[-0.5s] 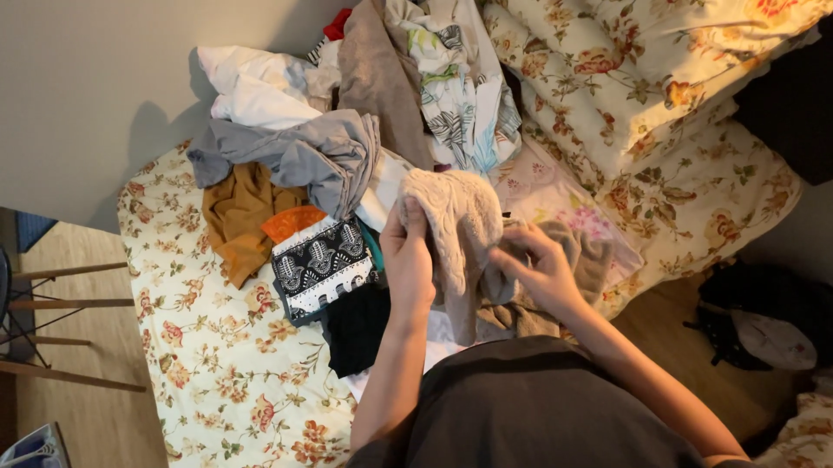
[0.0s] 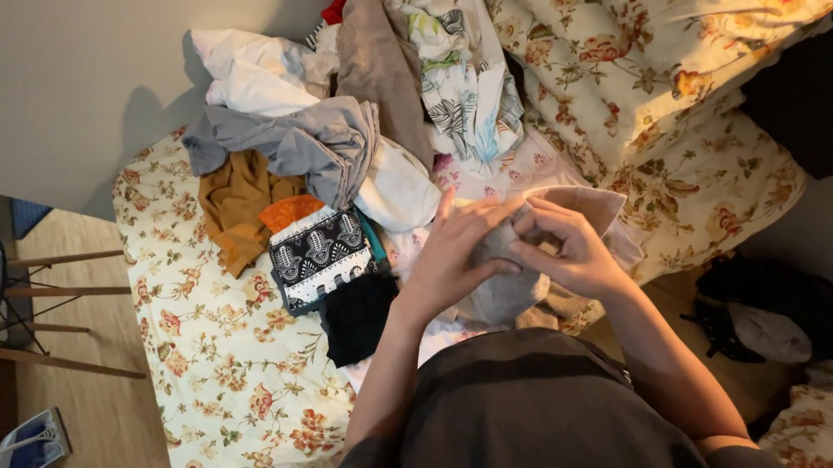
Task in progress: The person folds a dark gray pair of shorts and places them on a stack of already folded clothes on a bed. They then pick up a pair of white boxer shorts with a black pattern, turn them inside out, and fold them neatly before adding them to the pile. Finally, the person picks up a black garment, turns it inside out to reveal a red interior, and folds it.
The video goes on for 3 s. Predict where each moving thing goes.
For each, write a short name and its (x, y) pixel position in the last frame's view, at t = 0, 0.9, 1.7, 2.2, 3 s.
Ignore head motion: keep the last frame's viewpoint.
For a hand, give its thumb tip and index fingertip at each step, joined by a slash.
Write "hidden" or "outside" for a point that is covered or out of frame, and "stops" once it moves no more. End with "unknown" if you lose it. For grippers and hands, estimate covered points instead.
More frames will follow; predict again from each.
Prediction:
beige-gray garment: (514, 273) (489, 258) (518, 268) (514, 264) (533, 278)
left hand: (515, 274)/(508, 200) (445, 207)/(430, 217) (505, 272)/(491, 236) (475, 259)/(472, 251) (515, 273)/(526, 241)
right hand: (508, 250)/(515, 247) (526, 249)/(534, 231) (534, 241)/(562, 258) (534, 225)/(566, 211) (548, 274)/(544, 247)

